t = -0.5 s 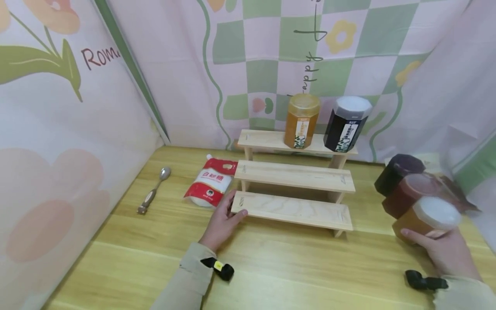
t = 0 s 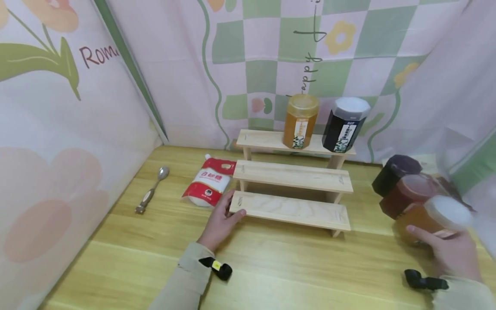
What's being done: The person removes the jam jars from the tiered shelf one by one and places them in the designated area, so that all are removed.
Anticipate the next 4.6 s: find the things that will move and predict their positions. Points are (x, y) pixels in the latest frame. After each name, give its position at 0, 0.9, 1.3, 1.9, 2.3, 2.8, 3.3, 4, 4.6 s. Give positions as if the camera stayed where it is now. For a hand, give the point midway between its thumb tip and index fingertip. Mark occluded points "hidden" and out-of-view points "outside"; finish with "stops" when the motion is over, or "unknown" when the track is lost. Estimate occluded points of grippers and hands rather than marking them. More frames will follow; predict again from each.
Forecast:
amber jam jar with white lid: (432, 220) (463, 211) (467, 206) (446, 201) (438, 199) (421, 196) (404, 192) (384, 187) (371, 185)
right hand: (427, 232) (461, 208) (460, 222) (435, 199) (432, 195) (417, 193) (401, 189) (381, 185) (371, 183)

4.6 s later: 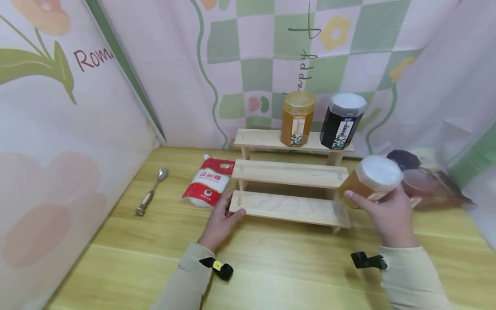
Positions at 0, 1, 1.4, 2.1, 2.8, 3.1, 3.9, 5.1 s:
amber jam jar with white lid: (370, 182) (340, 172) (336, 170) (323, 166) (311, 162) (309, 162) (302, 159) (296, 155)
right hand: (370, 179) (343, 172) (339, 171) (328, 167) (316, 165) (314, 165) (308, 163) (301, 159)

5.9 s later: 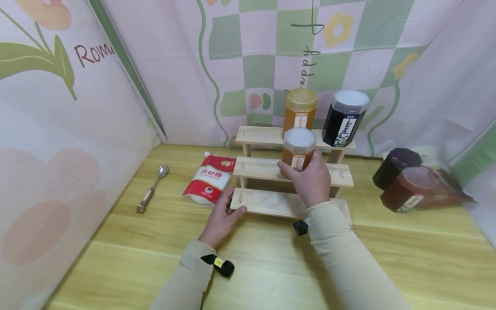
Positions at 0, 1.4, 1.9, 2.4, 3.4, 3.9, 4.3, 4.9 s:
right hand: (302, 155) (307, 163) (321, 174) (331, 179) (360, 174) (385, 168) (405, 166) (434, 169)

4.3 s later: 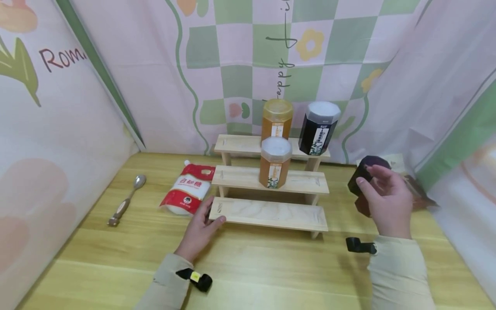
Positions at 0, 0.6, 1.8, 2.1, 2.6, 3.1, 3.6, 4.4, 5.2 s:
red jam jar: (364, 205) (364, 205) (379, 194) (378, 193) (381, 194) (383, 190) (379, 186) (367, 181) (356, 178)
right hand: (375, 172) (401, 175) (388, 192) (385, 195) (389, 195) (392, 188) (388, 184) (377, 176) (367, 173)

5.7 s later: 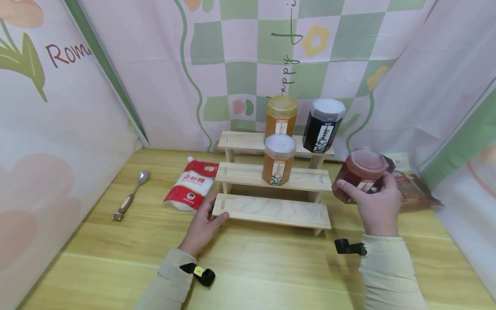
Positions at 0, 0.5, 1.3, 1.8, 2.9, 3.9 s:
red jam jar: (360, 176) (355, 176) (344, 173) (334, 168) (324, 164) (322, 163)
right hand: (367, 172) (362, 171) (351, 169) (340, 166) (329, 165) (331, 171)

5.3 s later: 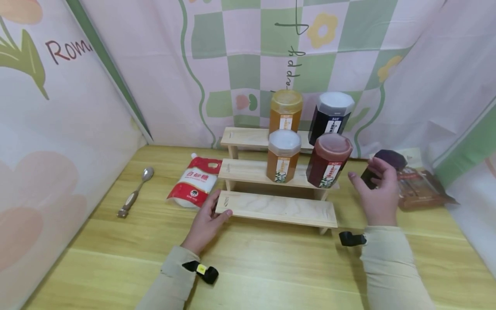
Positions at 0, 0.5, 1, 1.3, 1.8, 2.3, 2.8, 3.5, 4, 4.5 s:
dark purple jam jar with dark lid: (385, 165) (385, 165) (385, 165) (385, 165) (385, 165) (381, 170) (373, 173) (372, 183) (373, 188) (374, 193)
right hand: (373, 164) (383, 167) (386, 177) (389, 181) (391, 180) (388, 173) (382, 173) (382, 180) (382, 186) (382, 187)

